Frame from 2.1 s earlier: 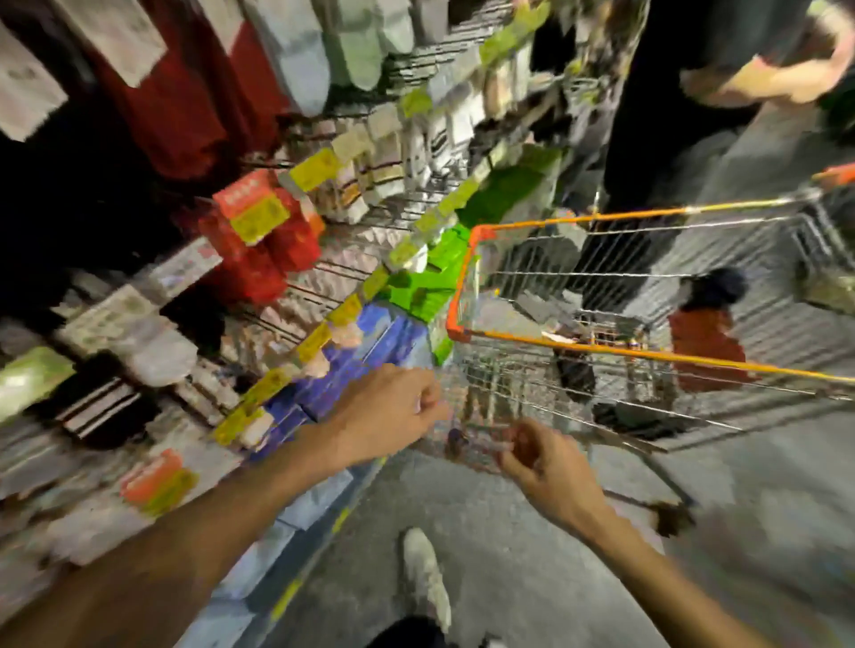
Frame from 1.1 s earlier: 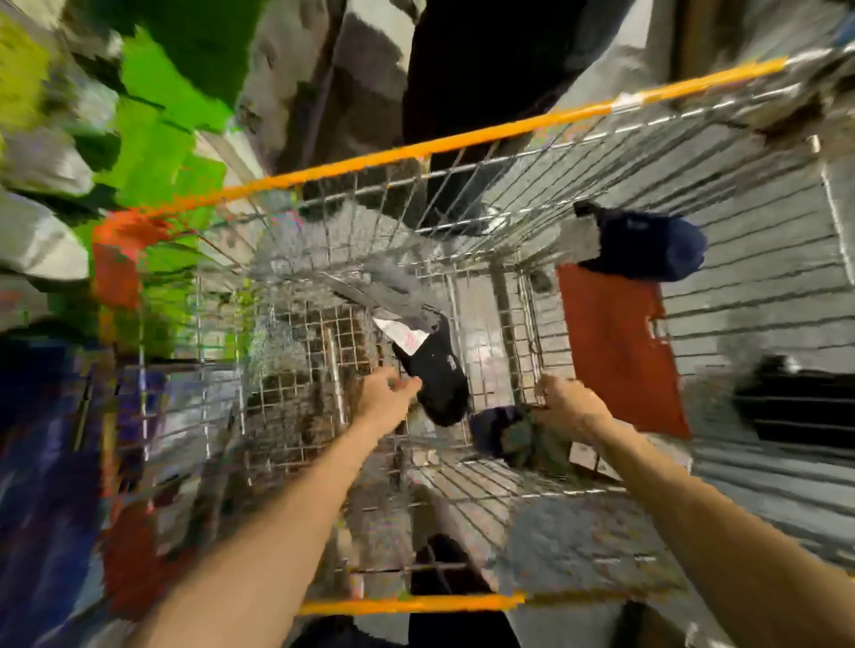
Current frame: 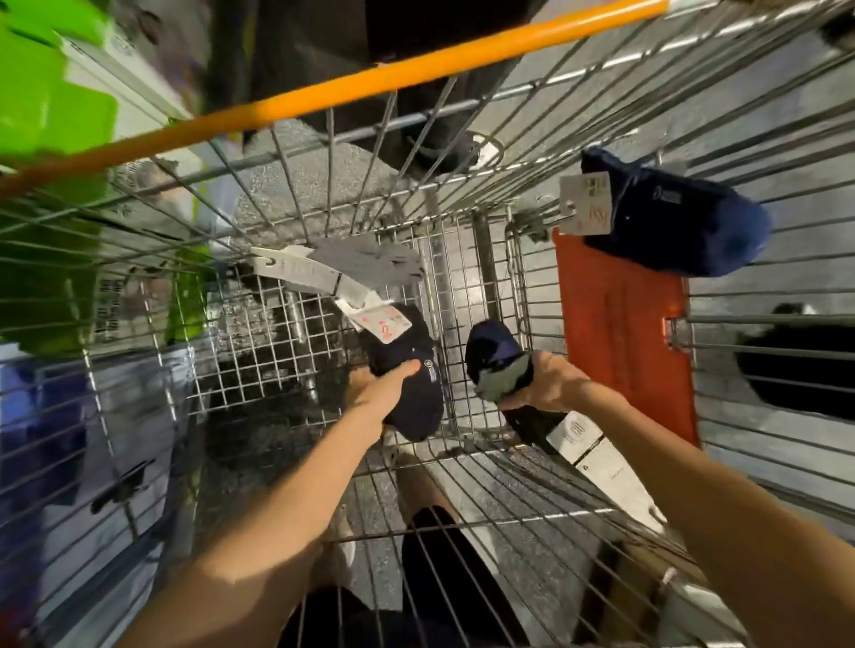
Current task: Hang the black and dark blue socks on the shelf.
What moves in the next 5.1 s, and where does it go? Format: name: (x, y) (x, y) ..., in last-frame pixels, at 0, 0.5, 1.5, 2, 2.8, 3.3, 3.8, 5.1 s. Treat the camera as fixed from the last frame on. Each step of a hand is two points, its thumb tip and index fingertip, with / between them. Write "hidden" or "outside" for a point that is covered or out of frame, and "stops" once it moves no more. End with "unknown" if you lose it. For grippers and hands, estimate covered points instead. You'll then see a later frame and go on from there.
black ankle socks with white card: (403, 374) (377, 420) outside hidden hidden hidden hidden hidden
black ankle socks with white card: hidden (427, 396) outside hidden hidden hidden hidden hidden
dark olive socks with white card: (532, 408) (479, 376) hidden hidden hidden hidden hidden hidden
dark blue socks with white card: (492, 347) (486, 294) hidden hidden hidden hidden hidden hidden
left hand: (418, 363)/(387, 368) (398, 410)/(376, 382) unknown
right hand: (499, 409)/(509, 377) (436, 337)/(487, 325) unknown

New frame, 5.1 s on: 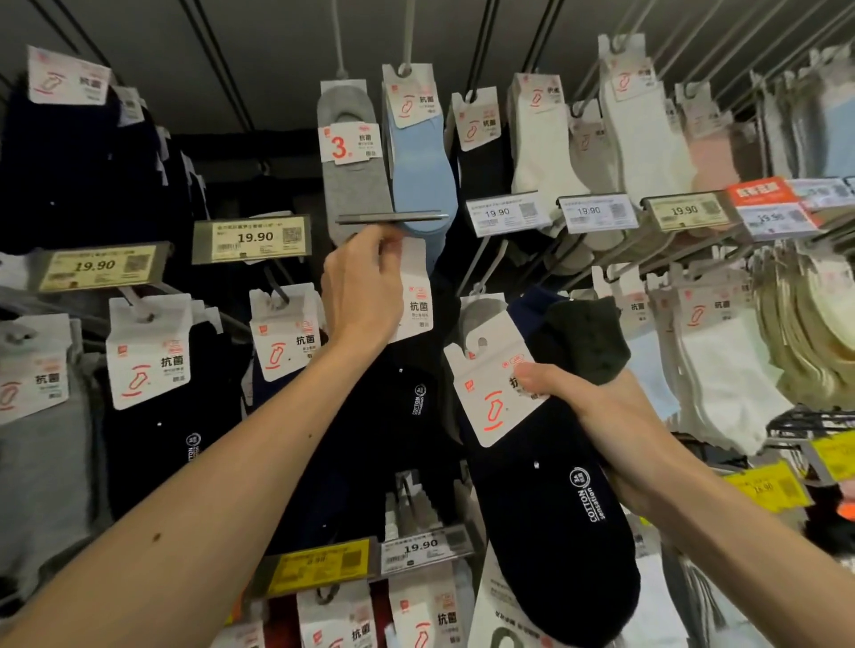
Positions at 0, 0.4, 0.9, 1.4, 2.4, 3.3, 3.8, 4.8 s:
black ankle socks with white card: (398, 385) (408, 394) (404, 403) (404, 403) hidden hidden hidden hidden
black ankle socks with white card: (548, 488) (547, 490) (543, 505) (522, 528) (396, 414) (402, 395) (393, 388) (393, 388)
dark olive socks with white card: (585, 341) (586, 339) (590, 354) (577, 377) (541, 432) (545, 432) (555, 502) (342, 616)
dark blue socks with white card: (537, 310) (533, 309) (533, 315) (518, 332) (497, 339) (500, 338) (484, 406) (430, 473)
white 19.90 flip price tag: (391, 216) (399, 230) (399, 230) (399, 230) (399, 230) (386, 196) (397, 230) (397, 230)
left hand: (388, 236)/(396, 235) (413, 304)/(394, 273) (406, 325)/(409, 333) (456, 404)/(461, 382) (386, 289)/(355, 242) (402, 291)/(356, 196) (415, 355)/(407, 336) (359, 496)/(372, 487)
right hand: (514, 375)/(517, 360) (515, 376)/(516, 361) (515, 389)/(516, 369) (511, 402)/(501, 390) (510, 340)/(525, 348) (512, 338)/(528, 343) (494, 410)/(505, 403) (383, 498)/(389, 456)

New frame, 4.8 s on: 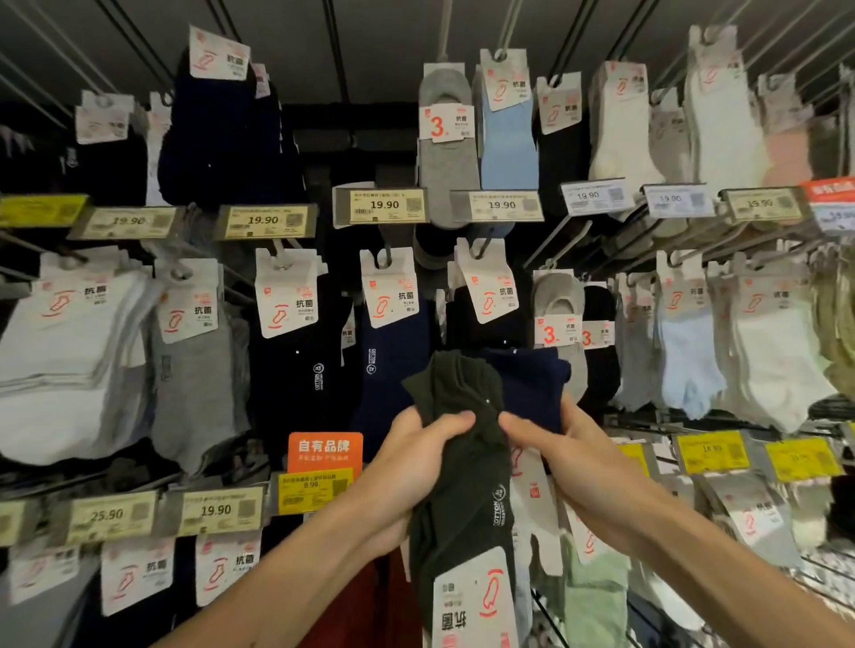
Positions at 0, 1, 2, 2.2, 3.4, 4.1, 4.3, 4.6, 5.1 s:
dark olive socks with white card: (464, 494) (449, 513) outside outside outside outside outside outside outside
dark blue socks with white card: (532, 401) (501, 432) (16, 577) outside outside outside outside outside outside
left hand: (477, 412)/(485, 407) (491, 547)/(488, 409) outside outside outside outside outside outside outside
right hand: (497, 414)/(494, 388) (468, 506)/(463, 430) outside/(4, 542) outside outside outside outside outside outside

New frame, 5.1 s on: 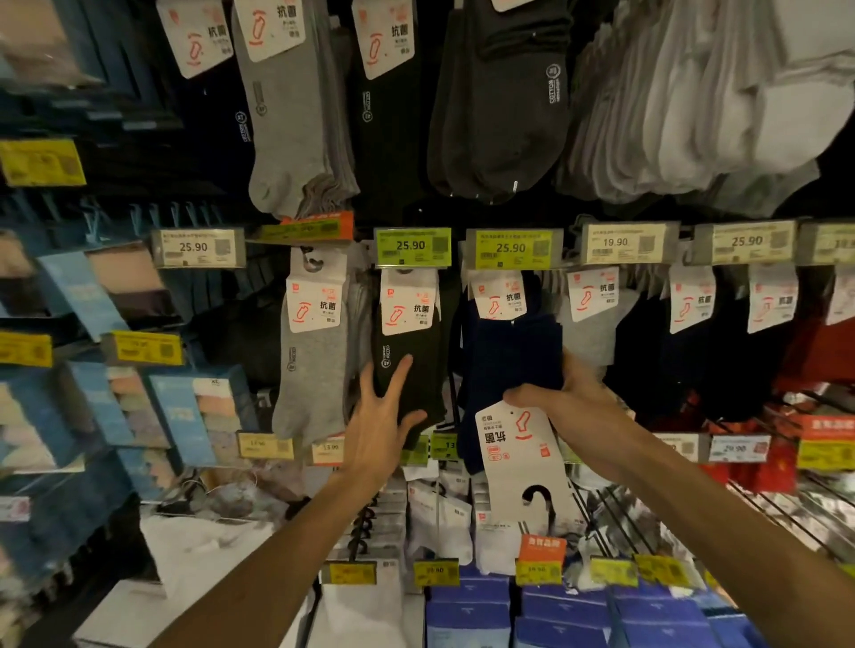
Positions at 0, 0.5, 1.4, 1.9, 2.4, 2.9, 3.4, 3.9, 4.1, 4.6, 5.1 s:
dark blue socks with white card: (513, 387) (507, 404) (440, 553) (466, 505) (527, 463) (574, 457) (559, 393) (531, 346) (531, 347) (523, 344) (515, 345)
yellow-green 25.90 flip price tag: (513, 249) (513, 249) (513, 249) (513, 249) (513, 249) (513, 249) (513, 249) (512, 214) (510, 217) (507, 217) (508, 239)
left hand: (423, 410)/(401, 352) (425, 420)/(412, 358) (467, 428)/(464, 422) (453, 384)/(447, 355) (522, 316)/(539, 329) (540, 379)/(532, 386) (526, 299)/(504, 275) (512, 255)/(514, 218) (507, 258)/(511, 230) (501, 277)/(504, 223) (494, 315)/(486, 253)
right hand: (501, 395)/(510, 347) (497, 411)/(495, 392) (468, 424)/(452, 445) (505, 421)/(503, 399) (537, 339)/(551, 353) (551, 387)/(549, 402) (544, 305)/(545, 325) (528, 265)/(516, 285) (528, 263)/(518, 283) (518, 264)/(509, 280) (532, 315)/(549, 281)

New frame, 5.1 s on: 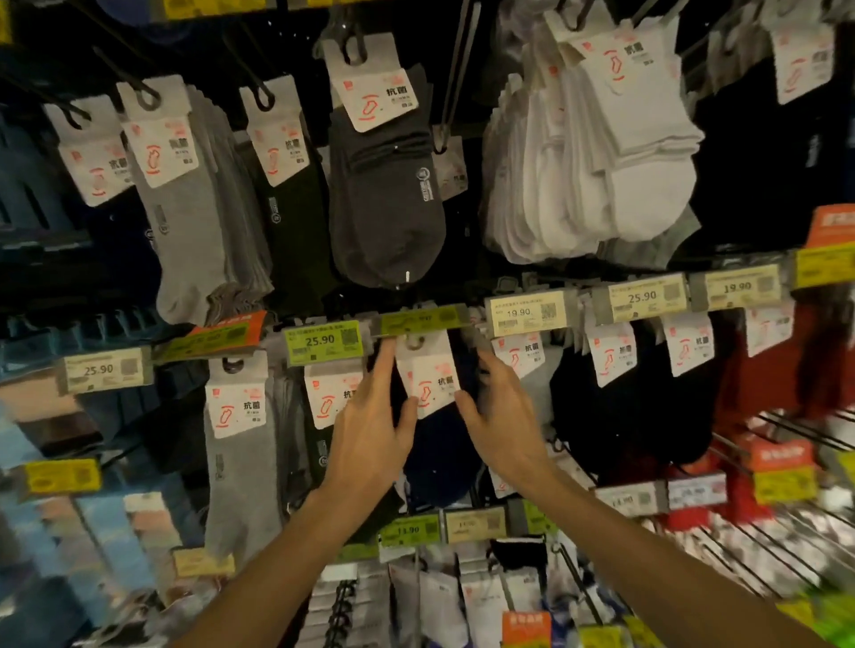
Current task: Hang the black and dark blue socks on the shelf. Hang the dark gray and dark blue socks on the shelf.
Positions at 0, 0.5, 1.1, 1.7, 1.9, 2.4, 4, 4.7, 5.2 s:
yellow-green 25.90 flip price tag: (421, 319) hidden hidden hidden hidden hidden hidden hidden (424, 342)
left hand: (416, 397)/(396, 339) outside/(827, 545) outside outside outside outside outside outside outside
right hand: (456, 391)/(472, 352) outside outside outside outside outside outside outside outside

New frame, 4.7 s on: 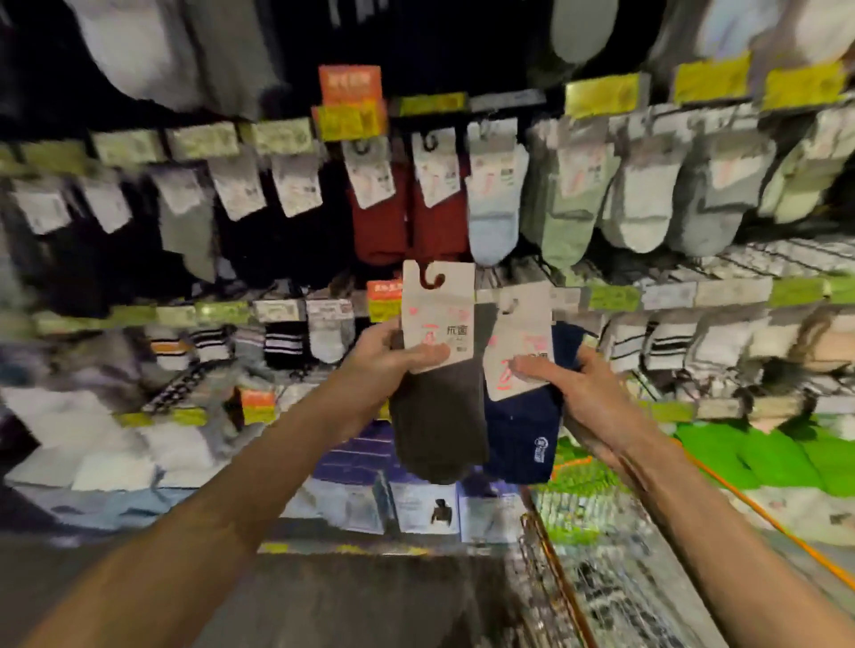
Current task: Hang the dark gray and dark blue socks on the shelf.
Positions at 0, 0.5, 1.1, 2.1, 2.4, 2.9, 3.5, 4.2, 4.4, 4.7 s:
dark gray socks with white card: (438, 387) (176, 342) (100, 348) (30, 271) outside (2, 245) (13, 257) (47, 306) (65, 312) (107, 297)
dark blue socks with white card: (525, 401) (224, 352) (87, 319) (52, 234) (18, 224) (29, 226) (49, 227) outside stops
yellow-green 25.90 flip price tag: hidden (38, 154) (38, 154) (38, 154) (15, 127) (23, 122) (25, 124) (29, 153) stops
left hand: (443, 357)/(448, 332) (153, 230)/(181, 250) (87, 273)/(82, 279) (28, 185)/(27, 166) (7, 165)/outside (10, 161)/outside (10, 171)/outside (7, 221)/(21, 219) (46, 268)/(60, 236) (93, 256)/(105, 222)
right hand: (512, 362)/(506, 347) (238, 265)/(228, 239) (110, 249)/(103, 253) (74, 182)/(56, 180) (45, 167)/(25, 164) (61, 160)/(61, 164) (72, 180)/(114, 168) (32, 262)/(39, 257) (57, 259)/(70, 253) (93, 239)/(119, 242)

